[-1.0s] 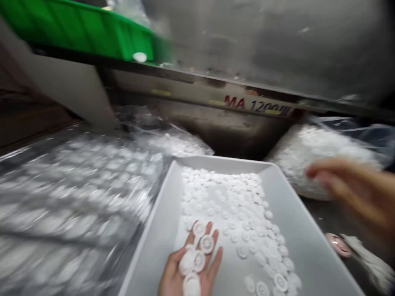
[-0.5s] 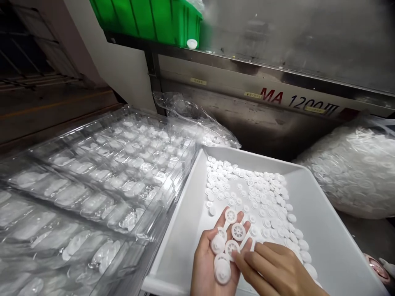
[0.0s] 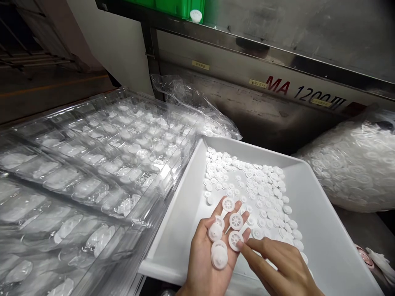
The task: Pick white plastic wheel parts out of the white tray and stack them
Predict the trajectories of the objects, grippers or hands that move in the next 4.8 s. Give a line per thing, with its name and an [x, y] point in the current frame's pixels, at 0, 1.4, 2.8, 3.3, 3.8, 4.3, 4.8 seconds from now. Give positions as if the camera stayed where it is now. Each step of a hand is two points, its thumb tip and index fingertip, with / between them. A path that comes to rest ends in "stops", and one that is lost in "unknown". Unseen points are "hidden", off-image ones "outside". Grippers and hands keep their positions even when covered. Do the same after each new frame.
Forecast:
left hand: [216, 215]/[222, 201] [221, 213]/[227, 199] [219, 213]/[226, 202] [217, 213]/[227, 202] [220, 213]/[232, 201] [220, 206]/[230, 193] [221, 213]/[232, 203]
right hand: [256, 268]/[240, 246] [230, 238]/[222, 226] [262, 221]/[251, 218] [259, 228]/[249, 220] [238, 230]/[230, 226] [243, 235]/[230, 231] [242, 235]/[231, 233]

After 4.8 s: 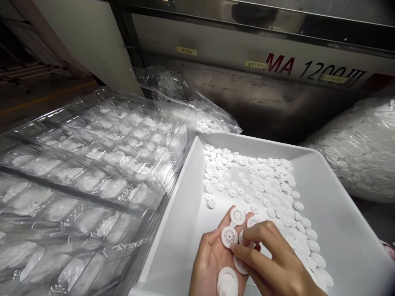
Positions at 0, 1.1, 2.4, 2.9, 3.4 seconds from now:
handful of white plastic wheels: [234, 246] [237, 245] [234, 244] [232, 238] [229, 251]
left hand: [221, 224]/[234, 209] [227, 228]/[235, 206] [223, 226]/[234, 208] [220, 225]/[236, 213] [224, 227]/[232, 217]
right hand: [246, 252]/[233, 251] [258, 235]/[254, 222] [234, 290]/[230, 261] [234, 274]/[222, 264] unknown

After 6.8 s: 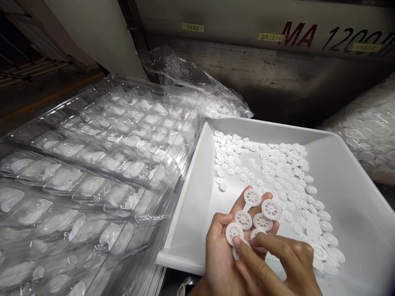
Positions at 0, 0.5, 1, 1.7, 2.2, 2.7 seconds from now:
handful of white plastic wheels: [251, 222] [252, 224] [250, 225] [269, 226] [277, 238] [255, 233]
left hand: [235, 209]/[248, 192] [236, 211]/[248, 191] [234, 209]/[245, 189] [244, 211]/[240, 191] [261, 205]/[269, 201] [251, 209]/[247, 194]

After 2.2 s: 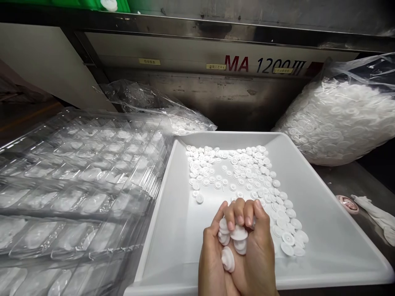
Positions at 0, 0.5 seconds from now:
handful of white plastic wheels: [232, 240] [220, 242]
left hand: [220, 213]/[227, 207] [214, 219]/[213, 204]
right hand: [253, 204]/[252, 227] [270, 203]/[263, 223]

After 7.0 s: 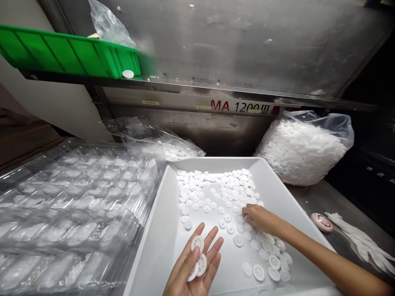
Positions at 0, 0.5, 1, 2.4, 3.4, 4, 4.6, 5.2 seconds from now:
handful of white plastic wheels: [197, 258] [195, 257] [195, 258] [199, 256] [202, 253] [202, 255] [202, 254] [206, 257]
white plastic wheel: [245, 215] [211, 240] [210, 238] [208, 241] [211, 240] [213, 244] [212, 242] [216, 247]
left hand: [210, 251]/[202, 226] [197, 240]/[200, 227] [195, 241]/[198, 229] [191, 244]/[198, 229] [195, 251]/[200, 225] [189, 250]/[201, 226] [188, 251]/[200, 226] [194, 259]/[204, 232]
right hand: [242, 218]/[243, 216] [210, 233]/[209, 239] [214, 253]/[209, 236] [223, 279]/[210, 267] [205, 273]/[200, 267] [202, 270]/[194, 264] [215, 262]/[214, 240] [216, 249]/[219, 235]

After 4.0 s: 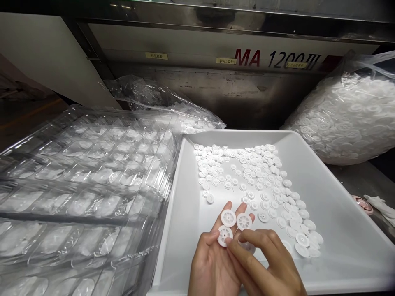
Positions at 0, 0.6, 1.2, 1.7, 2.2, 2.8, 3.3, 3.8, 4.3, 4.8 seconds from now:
handful of white plastic wheels: [232, 232] [233, 231] [236, 234] [234, 232] [233, 232] [239, 236] [237, 234] [262, 241] [253, 242] [249, 248]
white plastic wheel: [244, 222] [243, 221] [248, 225] [245, 223] [244, 222] [253, 230] [249, 224] [246, 223] [243, 222] [239, 230]
left hand: [218, 226]/[227, 202] [218, 228]/[226, 202] [226, 237]/[230, 208] [222, 231]/[230, 205] [218, 225]/[224, 212] [227, 233]/[236, 202] [225, 228]/[233, 200] [255, 246]/[250, 209] [229, 232]/[211, 199] [223, 224]/[237, 203]
right hand: [238, 250]/[228, 244] [252, 244]/[254, 224] [251, 230]/[252, 215] [261, 220]/[256, 208] [258, 235]/[258, 198] [238, 229]/[239, 205] [253, 215]/[246, 202] [279, 232]/[255, 205] [284, 211]/[245, 189] [271, 214]/[246, 193]

